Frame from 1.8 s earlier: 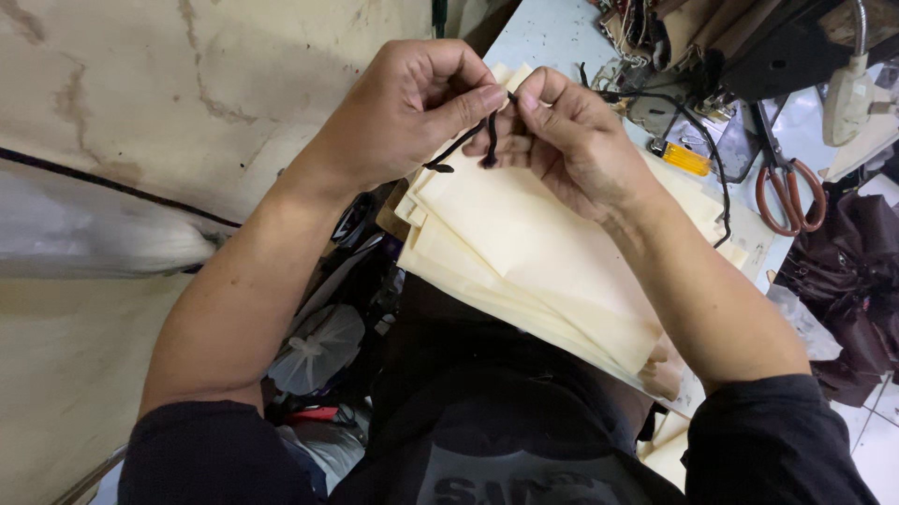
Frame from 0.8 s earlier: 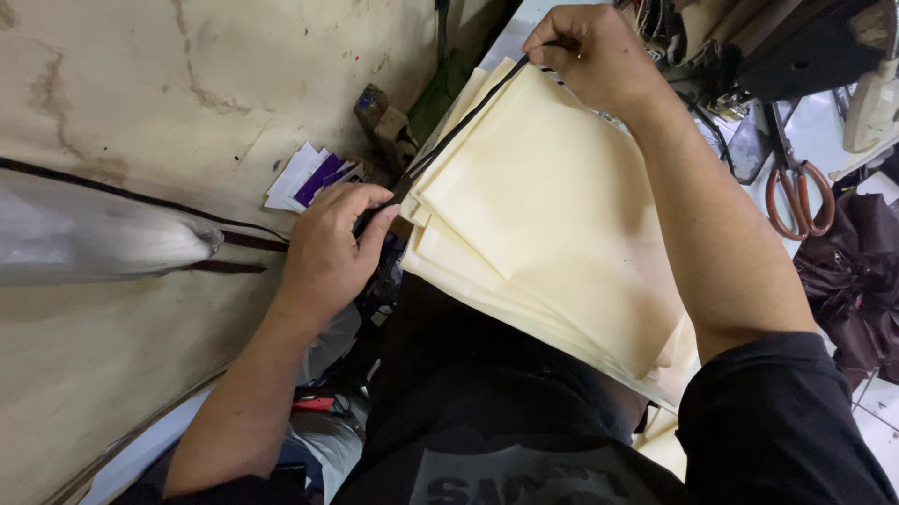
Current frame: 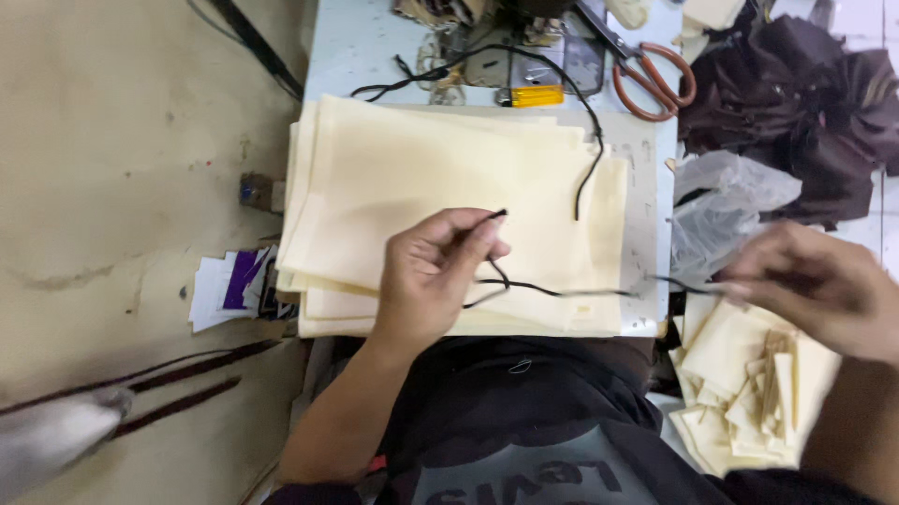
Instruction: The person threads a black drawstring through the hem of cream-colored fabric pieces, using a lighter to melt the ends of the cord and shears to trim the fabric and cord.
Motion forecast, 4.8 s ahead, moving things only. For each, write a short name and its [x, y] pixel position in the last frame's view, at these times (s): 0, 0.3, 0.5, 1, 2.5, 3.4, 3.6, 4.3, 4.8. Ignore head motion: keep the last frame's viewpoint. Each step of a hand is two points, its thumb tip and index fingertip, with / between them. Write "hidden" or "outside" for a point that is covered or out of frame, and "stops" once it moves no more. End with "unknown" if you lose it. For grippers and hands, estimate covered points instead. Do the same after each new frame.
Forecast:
black drawstring cord: [562, 293] [577, 276] [558, 273] [328, 334] [371, 277] [308, 172] [311, 175] [534, 294] [588, 215]
left hand: [493, 232]/[499, 221] [494, 208]/[502, 203] [470, 218]/[477, 211] [237, 264]/[248, 255] [350, 213]/[366, 207] [287, 276]/[293, 286] [287, 281]/[291, 294] [529, 265]/[532, 250] [587, 227]/[586, 208]
right hand: [732, 293]/[729, 279] [762, 328]/[761, 306] [671, 281]/[660, 249] [479, 363]/[444, 335] [377, 221]/[357, 185] [345, 46]/[338, 56] [342, 48]/[342, 57] [617, 277]/[611, 266] [609, 218]/[611, 194]

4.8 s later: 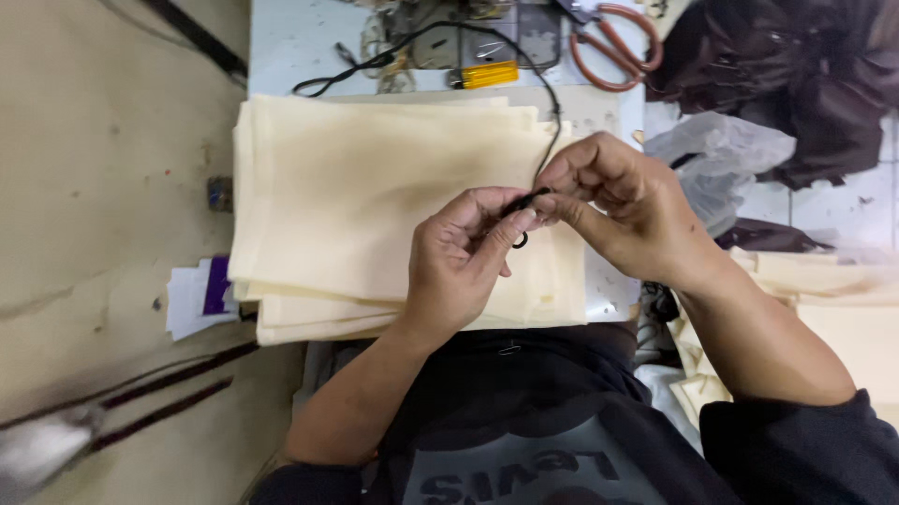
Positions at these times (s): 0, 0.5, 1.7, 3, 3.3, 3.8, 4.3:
black drawstring cord: [524, 208] [402, 200] [384, 220] [396, 240] [400, 241] stops
yellow lighter: [485, 74] [466, 72] [481, 220] [503, 213] [531, 204] [539, 202] [509, 215]
left hand: [523, 220]/[524, 199] [421, 207]/[414, 192] [408, 202]/[409, 192] [435, 232]/[436, 232] [437, 230]/[441, 234] [442, 231]/[447, 238] [436, 229]/[434, 224]
right hand: [545, 210]/[546, 183] [469, 80]/[467, 65] [468, 192]/[472, 242] [470, 229]/[451, 203] [468, 208]/[466, 201] [476, 209]/[475, 201] [496, 196]/[500, 233]

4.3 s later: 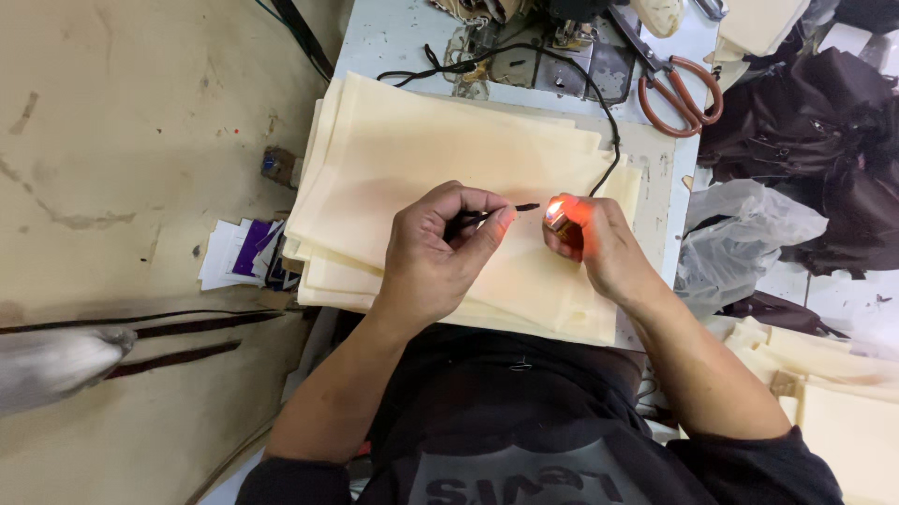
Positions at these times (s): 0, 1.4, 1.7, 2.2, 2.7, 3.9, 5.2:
black drawstring cord: [475, 219] [479, 219] [472, 214] [503, 222] [502, 234] [510, 226] [501, 217]
yellow lighter: [565, 224] [584, 207] [585, 170] [587, 168] [572, 218] [545, 218] [523, 69]
left hand: [508, 216]/[506, 212] [511, 214]/[511, 213] [499, 209]/[501, 203] [482, 197]/[486, 180] [509, 238]/[503, 212] [502, 194]/[500, 223] [478, 186]/[478, 189]
right hand: [558, 203]/[552, 240] [525, 215]/[529, 205] [528, 192]/[527, 174] [553, 188]/[557, 170] [519, 219]/[524, 214] [545, 193]/[531, 232] [519, 79]/[534, 86]

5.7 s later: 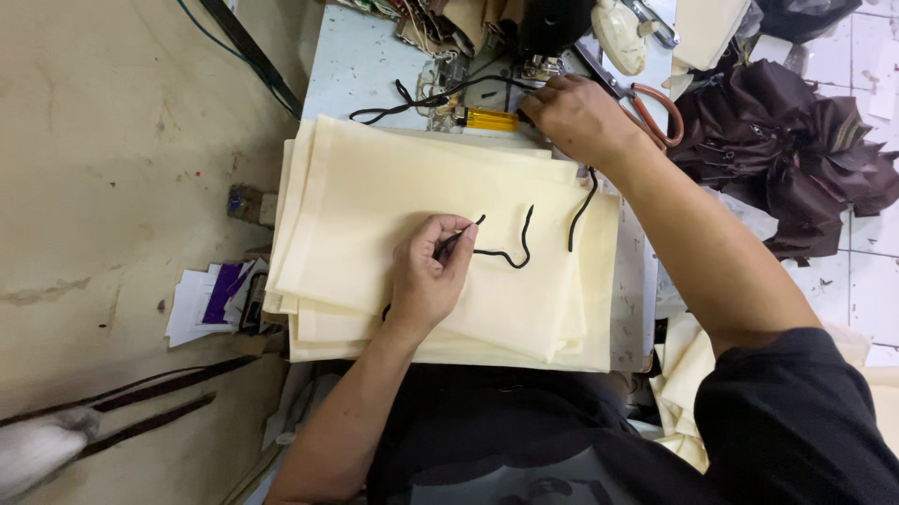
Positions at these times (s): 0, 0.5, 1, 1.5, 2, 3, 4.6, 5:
black drawstring cord: [494, 254] [490, 255] [474, 284] [476, 287] [477, 279] [520, 296] [634, 280] [622, 296]
metal safety pin: hidden [535, 169] [532, 249] [535, 261] [534, 262] [535, 250] hidden hidden
cream fabric pouch: [428, 203] [428, 203] [428, 203] [428, 203] [428, 203] [428, 203] [428, 203] [450, 247]
left hand: [473, 233]/[469, 232] [467, 228]/[471, 222] [513, 273]/[519, 266] [514, 276]/[519, 280] [513, 269]/[520, 281] [540, 298]/[538, 288] [405, 187]/[394, 177] [345, 150]/[339, 151]
right hand: [545, 113]/[527, 103] [531, 179]/[524, 178] [528, 262]/[528, 255] [539, 267]/[533, 265] [537, 268]/[532, 268] [530, 261]/[533, 258] [692, 253]/[686, 253] unknown

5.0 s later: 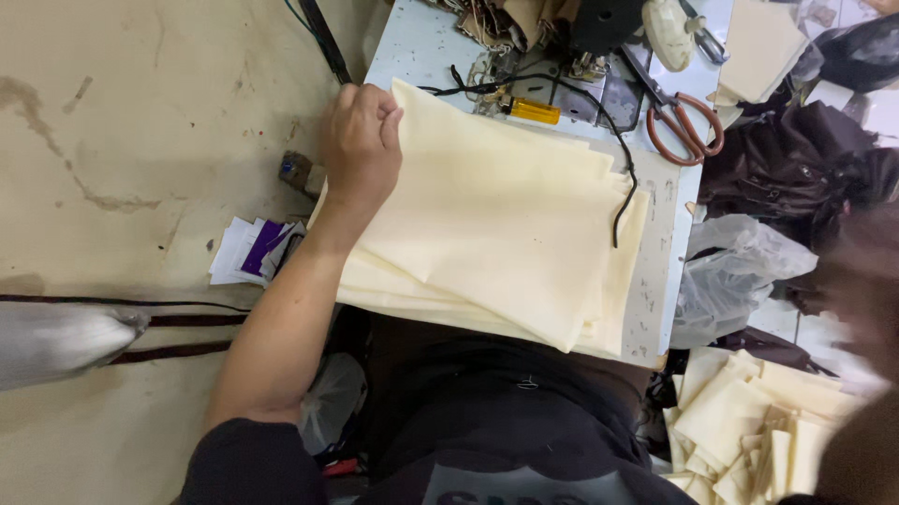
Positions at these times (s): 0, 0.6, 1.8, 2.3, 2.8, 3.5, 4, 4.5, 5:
black drawstring cord: [637, 273] [621, 292] hidden hidden hidden [763, 248] stops
cream fabric pouch: [478, 217] [536, 252] hidden [660, 128] [659, 157] [640, 66] [633, 2] outside outside
red-handled shears: [666, 107] [666, 107] [666, 107] [666, 107] [666, 107] [671, 114] [721, 186] [682, 236] [671, 255]
left hand: [395, 115]/[389, 114] [506, 188]/[506, 155] [497, 102]/[528, 45] [642, 209]/[658, 192] [605, 158]/[610, 164] [582, 107]/[582, 112] [599, 67]/[603, 68] [611, 93]/[625, 104] [614, 102]/[626, 115]

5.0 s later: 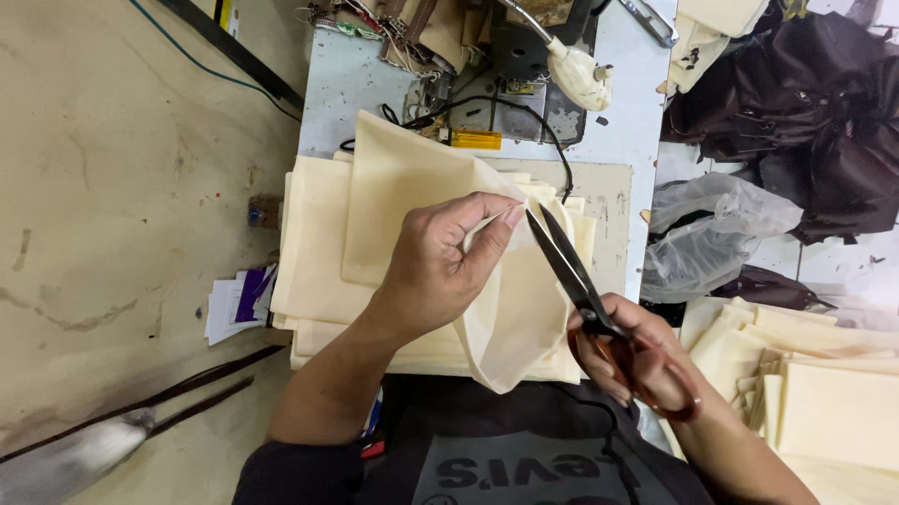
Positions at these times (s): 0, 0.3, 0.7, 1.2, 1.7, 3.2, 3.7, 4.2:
red-handled shears: [597, 320] [591, 316] [590, 322] [592, 321] [596, 326] [589, 335] stops
left hand: [506, 214]/[522, 221] [503, 215]/[521, 214] [505, 209]/[519, 214] [501, 213]/[515, 216] [505, 225]/[519, 230] [521, 229]/[523, 226] stops
right hand: [655, 359]/[567, 327] [632, 368]/[564, 320] [636, 371]/[564, 324] [625, 366]/[570, 322] [649, 362]/[567, 329] [637, 364]/[557, 335] [634, 364]/[557, 350] [642, 356]/[578, 370]

